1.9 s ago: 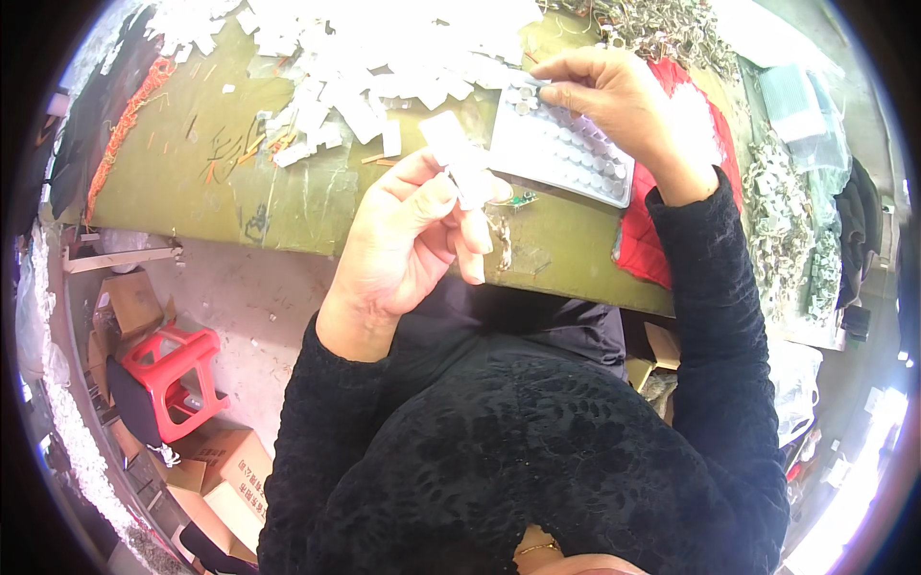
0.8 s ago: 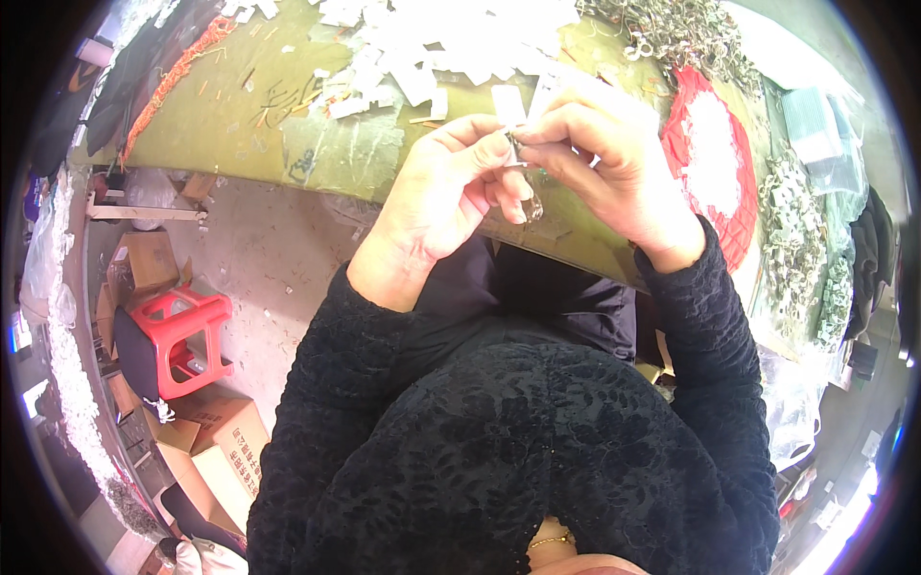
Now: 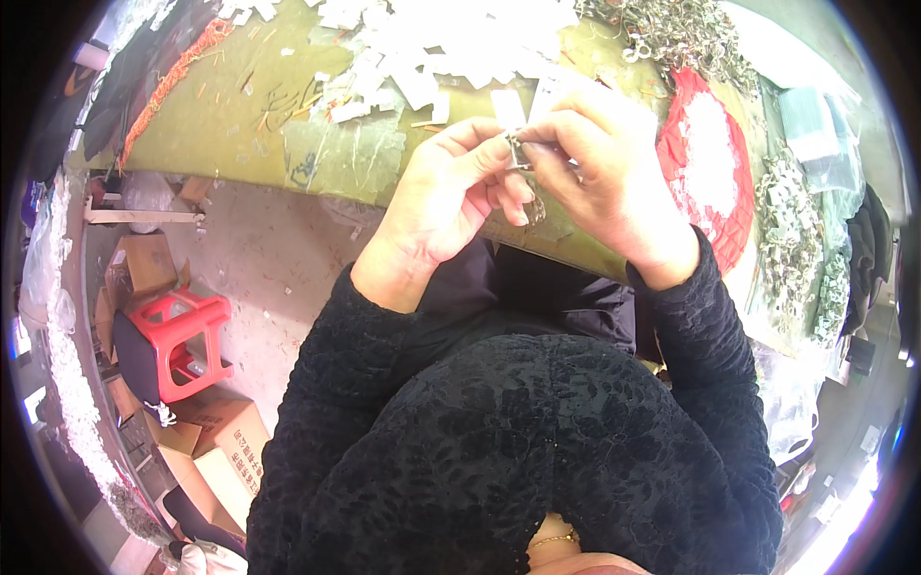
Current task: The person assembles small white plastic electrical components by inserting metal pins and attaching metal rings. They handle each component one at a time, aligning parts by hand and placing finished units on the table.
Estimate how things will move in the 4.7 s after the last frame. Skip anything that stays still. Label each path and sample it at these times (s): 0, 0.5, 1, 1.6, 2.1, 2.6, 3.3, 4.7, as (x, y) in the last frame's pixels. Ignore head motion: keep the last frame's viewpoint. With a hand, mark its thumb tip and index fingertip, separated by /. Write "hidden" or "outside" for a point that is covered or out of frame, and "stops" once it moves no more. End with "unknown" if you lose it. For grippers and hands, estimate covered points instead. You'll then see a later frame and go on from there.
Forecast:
white plastic housing with metal clasp: (512, 132) (515, 133) (517, 135) (521, 154) (508, 138) (518, 145) (530, 234) (578, 260)
small silver button cell: hidden hidden hidden hidden (558, 95) (517, 151) hidden hidden
left hand: (498, 136)/(518, 136) (494, 134)/(519, 138) (495, 138)/(520, 137) (502, 165)/(527, 153) (492, 144)/(518, 137) (494, 148)/(519, 146) (513, 235)/(531, 218) (569, 261)/(588, 242)
right hand: (535, 151)/(541, 140) (540, 160)/(537, 141) (543, 148)/(545, 132) (553, 154)/(553, 143) (568, 100)/(577, 92) (542, 159)/(546, 142) (550, 229)/(543, 212) (662, 259)/(672, 248)

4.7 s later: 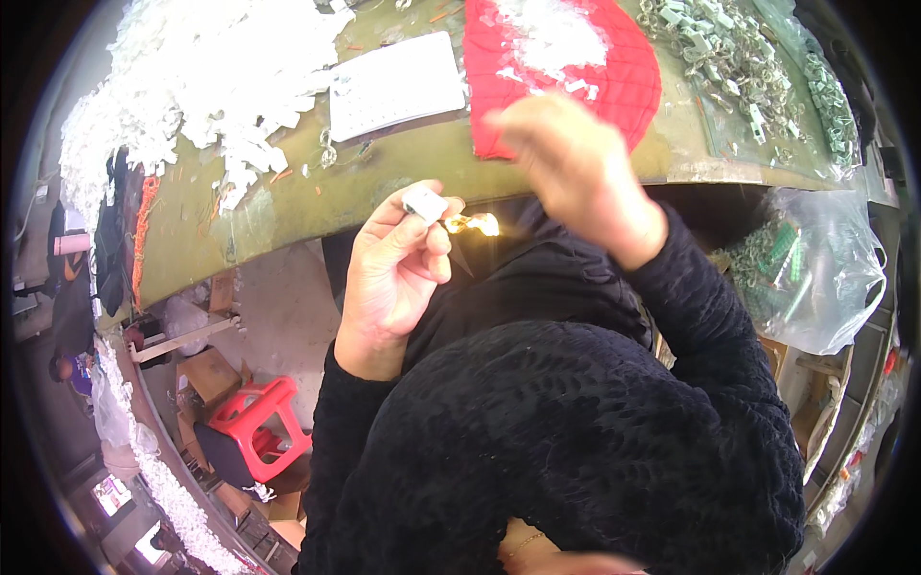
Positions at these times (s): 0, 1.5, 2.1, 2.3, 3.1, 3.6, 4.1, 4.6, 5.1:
white plastic housing with metal clasp: (424, 204) (451, 218) (476, 203) (600, 74) hidden hidden hidden hidden hidden
metal key clasp with small circuit board: (327, 149) (327, 149) (327, 149) (327, 149) (394, 186) (381, 228) (407, 214) (436, 199) (404, 201)
left hand: (410, 211)/(430, 183) (432, 216)/(460, 200) (466, 202)/(479, 184) (395, 174)/(384, 144) (416, 205)/(423, 201) (379, 225)/(383, 214) (416, 219)/(418, 219) (416, 208)/(419, 215) (298, 186)/(291, 171)
right hand: (515, 151)/(503, 134) (472, 215)/(479, 201) (487, 221)/(477, 186) (609, 87)/(609, 48) (401, 196)/(383, 179) (413, 238)/(422, 230) (440, 236)/(454, 237) (427, 195)/(417, 174) (408, 215)/(396, 198)

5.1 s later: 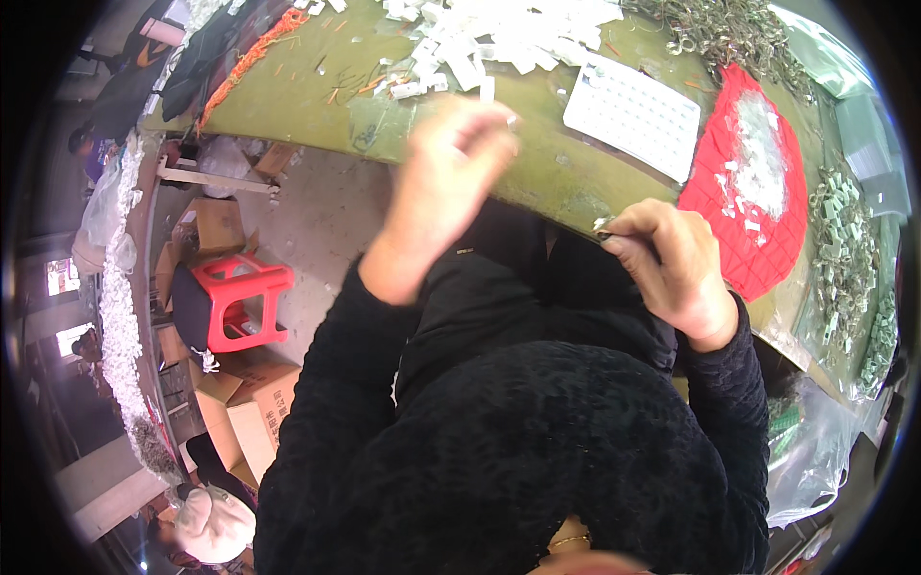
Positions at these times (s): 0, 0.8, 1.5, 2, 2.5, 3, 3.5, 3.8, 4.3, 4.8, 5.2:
white plastic housing: (486, 89) (539, 197) (550, 199) (555, 205) (537, 184) (525, 138) (545, 109) (544, 102) (550, 102) (557, 109) (559, 120)
metal key clasp with small circuit board: (603, 227) (569, 214) (582, 223) (586, 218) (567, 212) (584, 204) (570, 187) (575, 175) (575, 172) (577, 177) (572, 184)
small silver button cell: hidden hidden hidden hidden hidden hidden (606, 63) (602, 77) (549, 107) (554, 115) hidden
left hand: (507, 134)/(508, 115) (532, 229)/(565, 180) (565, 220)/(568, 197) (566, 219)/(563, 192) (545, 196)/(564, 185) (519, 143)/(558, 130) (530, 116)/(563, 108) (529, 111)/(560, 105) (532, 107)/(554, 108) (539, 111)/(560, 112) (541, 127)/(560, 122)
right hand: (608, 246)/(618, 230) (582, 233)/(574, 222) (591, 249)/(588, 215) (594, 231)/(600, 224) (574, 225)/(570, 222) (606, 76)/(603, 62) (612, 70)/(610, 57) (606, 85)/(613, 76) (582, 124)/(579, 111) (577, 119)/(571, 104) (556, 139)/(573, 129)

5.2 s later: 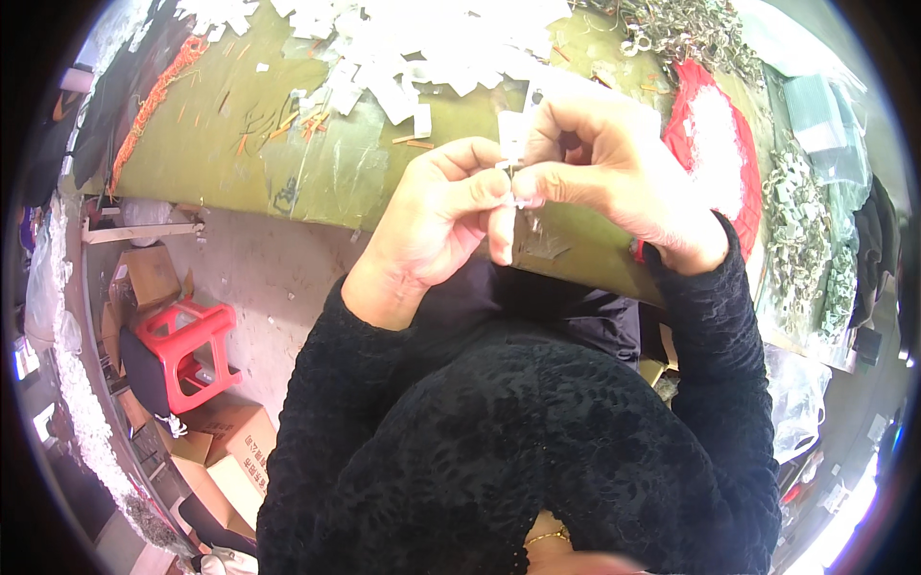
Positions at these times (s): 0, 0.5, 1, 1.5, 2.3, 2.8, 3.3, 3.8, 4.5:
white plastic housing: (514, 158) (504, 144) (510, 141) (521, 162) (545, 271) (585, 283) (581, 263) (598, 287) (614, 316)
metal key clasp with small circuit board: (530, 224) (524, 220) (537, 204) (539, 248) (540, 318) (573, 304) (599, 293) (610, 322) (608, 351)
left hand: (494, 170)/(514, 158) (479, 159)/(501, 151) (489, 151)/(513, 145) (497, 168)/(520, 164) (528, 249)/(551, 249) (580, 294)/(587, 251) (568, 264)/(586, 242) (587, 278)/(609, 266) (602, 297)/(620, 308)
right hand: (516, 188)/(530, 167) (549, 97)/(544, 80) (551, 145)/(548, 128) (531, 169)/(540, 145) (566, 306)/(566, 285) (591, 334)/(610, 305) (658, 300)/(672, 279) (699, 243)/(707, 248) (637, 331)/(652, 328)

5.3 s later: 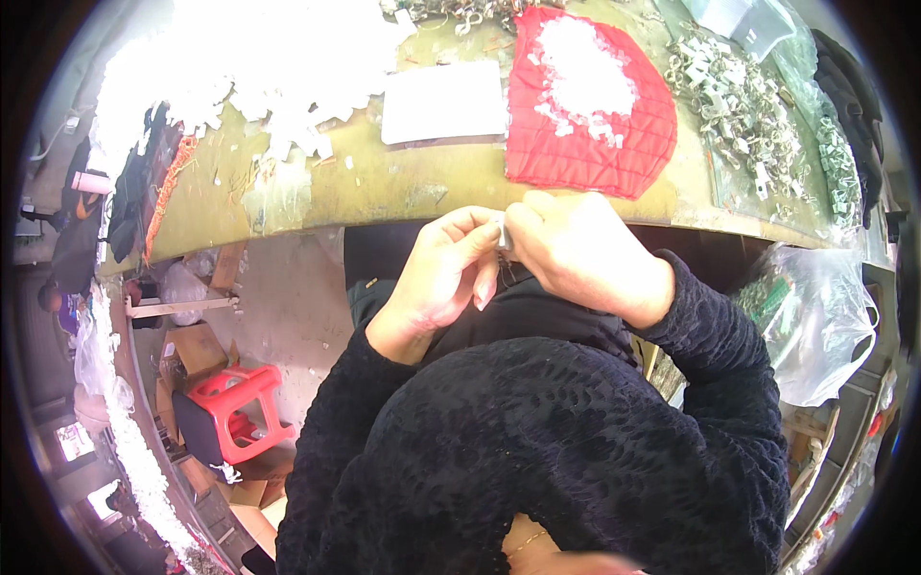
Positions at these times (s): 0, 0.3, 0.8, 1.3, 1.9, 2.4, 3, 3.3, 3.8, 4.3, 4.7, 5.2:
white plastic housing: (505, 234) (557, 192) hidden hidden hidden hidden hidden hidden hidden hidden hidden hidden
white plastic housing: hidden hidden (316, 149) (312, 150) (311, 156) (310, 163) (312, 154) (310, 145) (283, 152) (367, 120) (364, 138) (389, 186)
metal key clasp with small circuit board: hidden hidden hidden hidden hidden hidden hidden hidden outside (426, 123) (404, 137) (424, 180)
pile of metal key clasps: (468, 10) (468, 10) (468, 10) outside outside outside outside outside (485, 13) stops
left hand: (489, 218)/(507, 226) (505, 185)/(514, 179) (329, 147)/(310, 153) (312, 159)/(307, 161) (308, 165)/(305, 169) (309, 172)/(307, 176) (312, 161)/(310, 164) (309, 154)/(308, 158) (266, 151)/(279, 138) (383, 123)/(410, 111) (391, 133)/(403, 141) (410, 182)/(414, 172)
right hand: (525, 250)/(526, 234) (562, 205)/(555, 173) (529, 9)/outside outside outside outside outside outside outside (427, 119)/(361, 72) (416, 144)/(379, 115) (433, 194)/(426, 170)

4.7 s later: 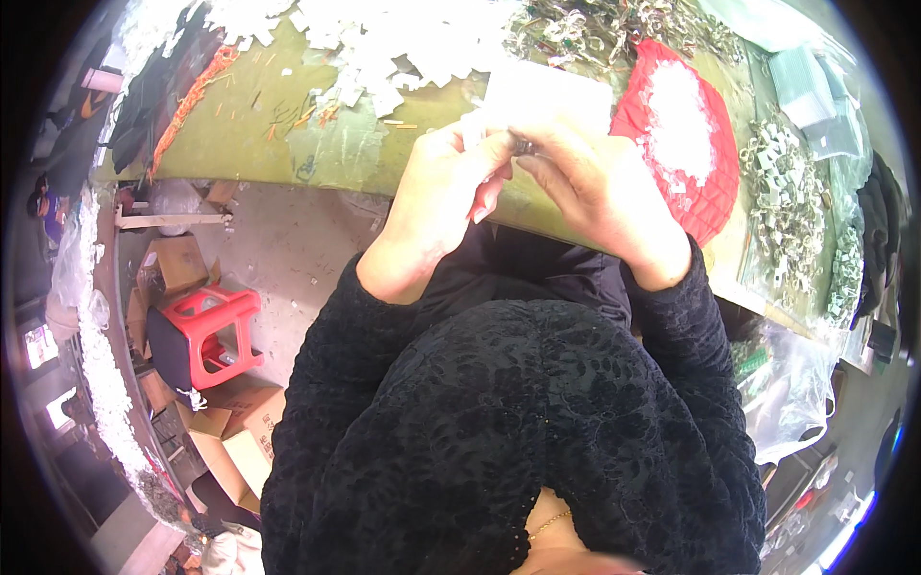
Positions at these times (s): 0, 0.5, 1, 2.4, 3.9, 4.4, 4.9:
white plastic housing: (475, 126) (483, 184) (464, 148) (469, 148) (424, 147) (456, 150) (440, 162)
metal key clasp with small circuit board: (524, 147) (524, 194) (553, 141) (558, 202) (476, 190) (475, 200) (473, 210)
small silver button cell: hidden hidden hidden hidden (501, 72) (443, 155) hidden
left hand: (508, 135)/(515, 146) (507, 188)/(512, 178) (480, 141)/(510, 128) (480, 165)/(492, 144) (422, 157)/(450, 131) (438, 163)/(463, 152) (426, 177)/(452, 157)
right hand: (534, 158)/(513, 119) (531, 211)/(535, 189) (563, 148)/(563, 137) (508, 189)/(510, 161) (512, 80)/(518, 70) (476, 162)/(473, 152) (558, 160)/(561, 139)

